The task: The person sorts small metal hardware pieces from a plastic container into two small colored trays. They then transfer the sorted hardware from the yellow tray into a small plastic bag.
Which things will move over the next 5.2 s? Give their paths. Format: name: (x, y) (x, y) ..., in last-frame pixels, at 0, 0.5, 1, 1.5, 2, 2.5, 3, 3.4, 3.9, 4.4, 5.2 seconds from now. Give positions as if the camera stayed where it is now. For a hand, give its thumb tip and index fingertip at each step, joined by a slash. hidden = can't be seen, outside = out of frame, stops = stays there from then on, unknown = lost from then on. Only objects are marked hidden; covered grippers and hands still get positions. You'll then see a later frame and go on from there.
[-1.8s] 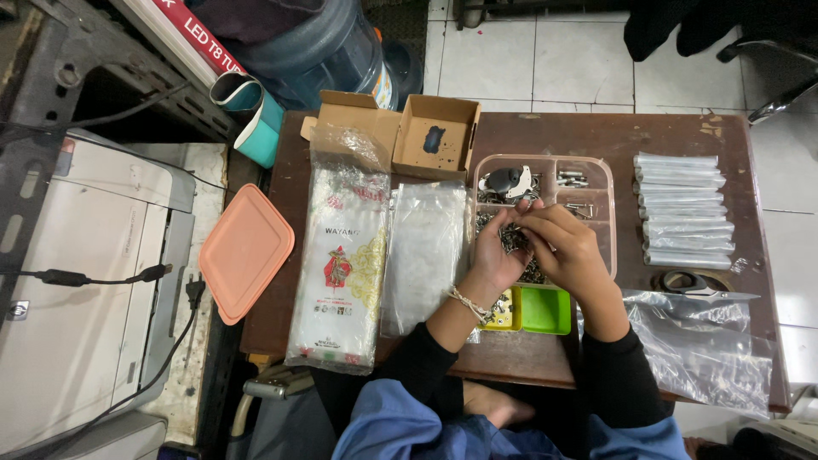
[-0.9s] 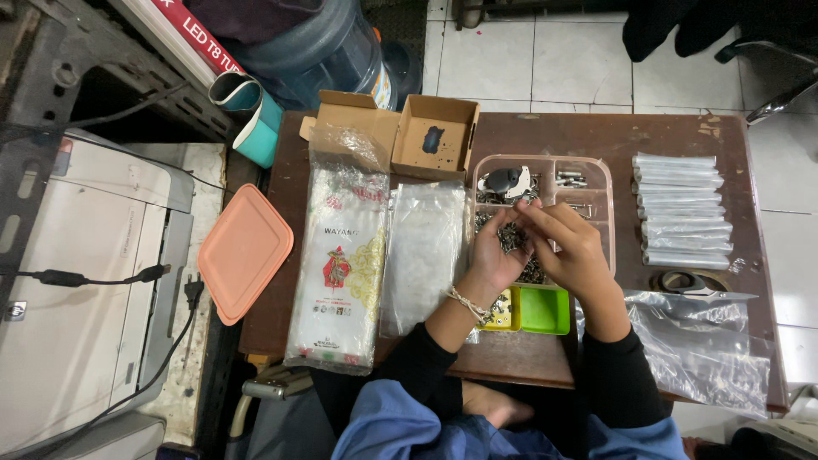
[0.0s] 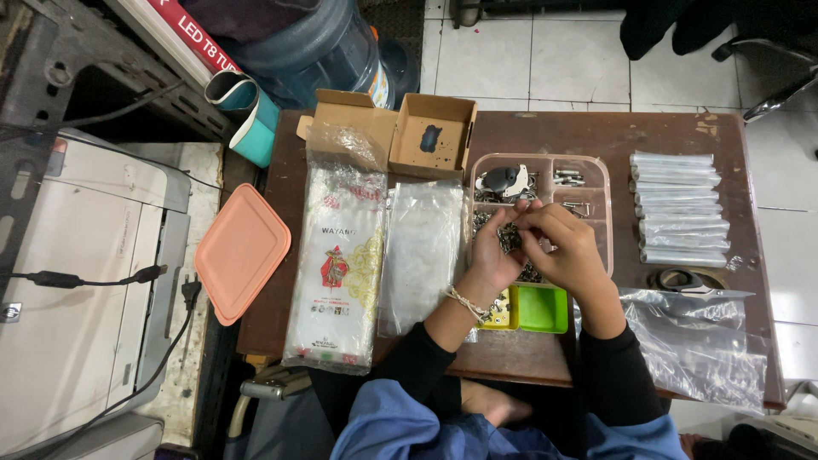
handful of small metal pieces: (507, 236) (505, 235) (467, 213) (478, 220) (507, 235) (507, 235) (517, 262) (525, 286) (538, 321) stops
single small metal piece: hidden hidden hidden hidden (520, 227) (547, 219) (591, 205) (594, 206) (608, 204) (630, 204) (609, 202)
left hand: (501, 211)/(522, 204) (495, 209)/(516, 200) (453, 188)/(468, 175) (464, 195)/(482, 179) (497, 208)/(521, 198) (496, 205)/(516, 204) (579, 276)/(562, 314) (589, 284)/(571, 323) (580, 303)/(567, 323) (578, 311)/(609, 314) (564, 308)/(576, 312)
right hand: (521, 228)/(519, 227) (529, 224)/(525, 214) (509, 264)/(508, 253) (538, 217)/(534, 208) (517, 230)/(517, 225) (541, 221)/(546, 214) (587, 205)/(594, 201) (593, 207)/(598, 204) (606, 207)/(611, 203) (630, 203)/(633, 198) (610, 202)/(613, 197)

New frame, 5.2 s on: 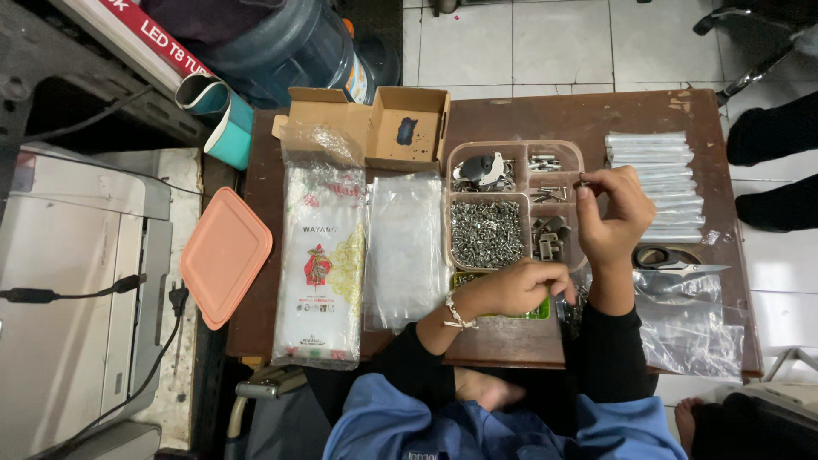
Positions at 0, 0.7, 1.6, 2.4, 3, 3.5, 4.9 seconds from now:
clear plastic bag: hidden (407, 254) (407, 254) (407, 229) (402, 204) (414, 219) (453, 203)
left hand: (544, 290)/(555, 293) (397, 220)/(387, 178) (389, 209)/(384, 207) (393, 226)/(390, 217) (336, 191)/(295, 158) (438, 209)/(417, 183) (475, 229)/(446, 190)
right hand: (581, 183)/(583, 178) (492, 217)/(487, 204) (479, 217)/(470, 208) (422, 155)/(416, 154) (443, 148)/(440, 147) (450, 180)/(429, 183) (489, 319)/(490, 313)

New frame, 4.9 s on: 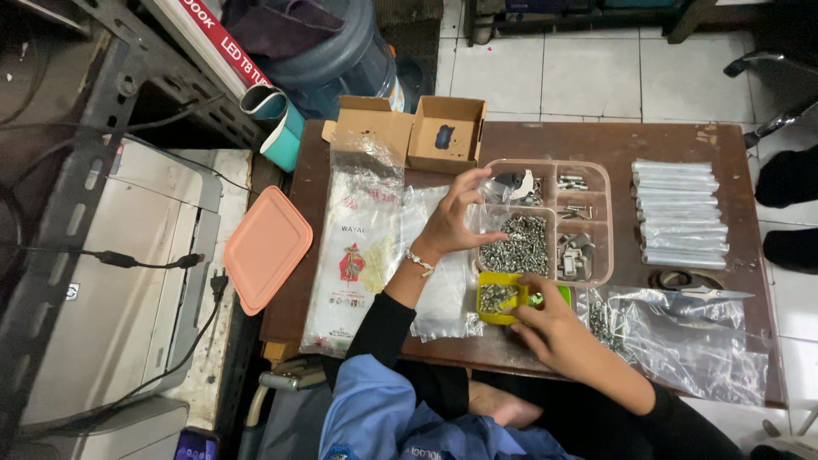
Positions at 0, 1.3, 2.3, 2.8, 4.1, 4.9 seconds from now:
small yellow tray: (501, 298) (497, 168) (486, 171) (489, 169) (489, 168) (498, 175)
clear plastic bag: (487, 215) (480, 203) (477, 205) (479, 205) (474, 203) (473, 202)
left hand: (506, 240)/(483, 201) (501, 226)/(466, 165) (501, 224)/(462, 166) (501, 224)/(465, 167) stops
right hand: (515, 325)/(515, 320) (517, 195)/(510, 189) (507, 193)/(490, 189) (503, 193)/(487, 188) (507, 197)/(476, 191) (513, 204)/(516, 187)

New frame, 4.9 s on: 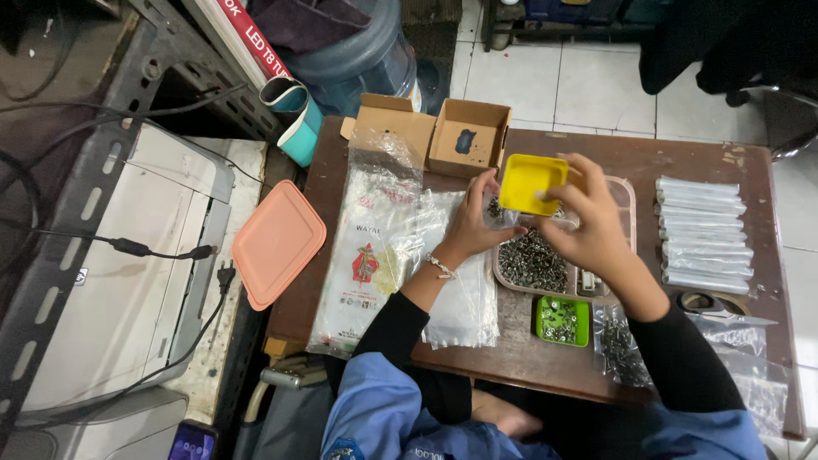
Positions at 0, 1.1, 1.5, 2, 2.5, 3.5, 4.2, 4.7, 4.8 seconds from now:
small yellow tray: (532, 184) (520, 323) stops
clear plastic bag: (496, 210) (507, 217) (499, 223) (534, 200) (568, 192) (539, 273) (592, 425) stops
left hand: (528, 232)/(496, 171) (522, 229)/(483, 171) (505, 225)/(457, 139) (496, 208)/(493, 200) (515, 214)/(512, 201) (487, 251)/(486, 223) (525, 292)/(529, 241) (397, 227)/(398, 224) (402, 239)/(402, 225)
right hand: (542, 215)/(548, 198) (510, 259)/(521, 220) (498, 201)/(490, 197) (543, 161)/(515, 146) (536, 223)/(534, 202) (563, 251)/(570, 240) (665, 263)/(717, 239) (465, 242)/(451, 225) (446, 245)/(435, 233)

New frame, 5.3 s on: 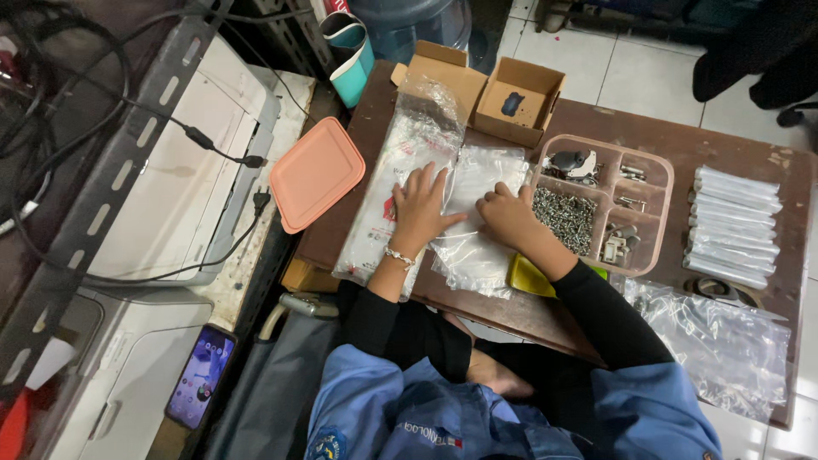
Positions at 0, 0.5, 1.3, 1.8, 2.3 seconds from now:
clear plastic bag: (479, 224) (482, 236) (494, 243) (496, 249) (517, 244)
left hand: (466, 219)/(444, 172) (459, 209)/(459, 183) (463, 202)/(471, 169) (499, 226)/(482, 202) (499, 207)/(491, 200)
right hand: (482, 229)/(483, 211) (492, 225)/(489, 216) (498, 185)/(501, 199) (489, 199)/(511, 212) (525, 217)/(525, 188)

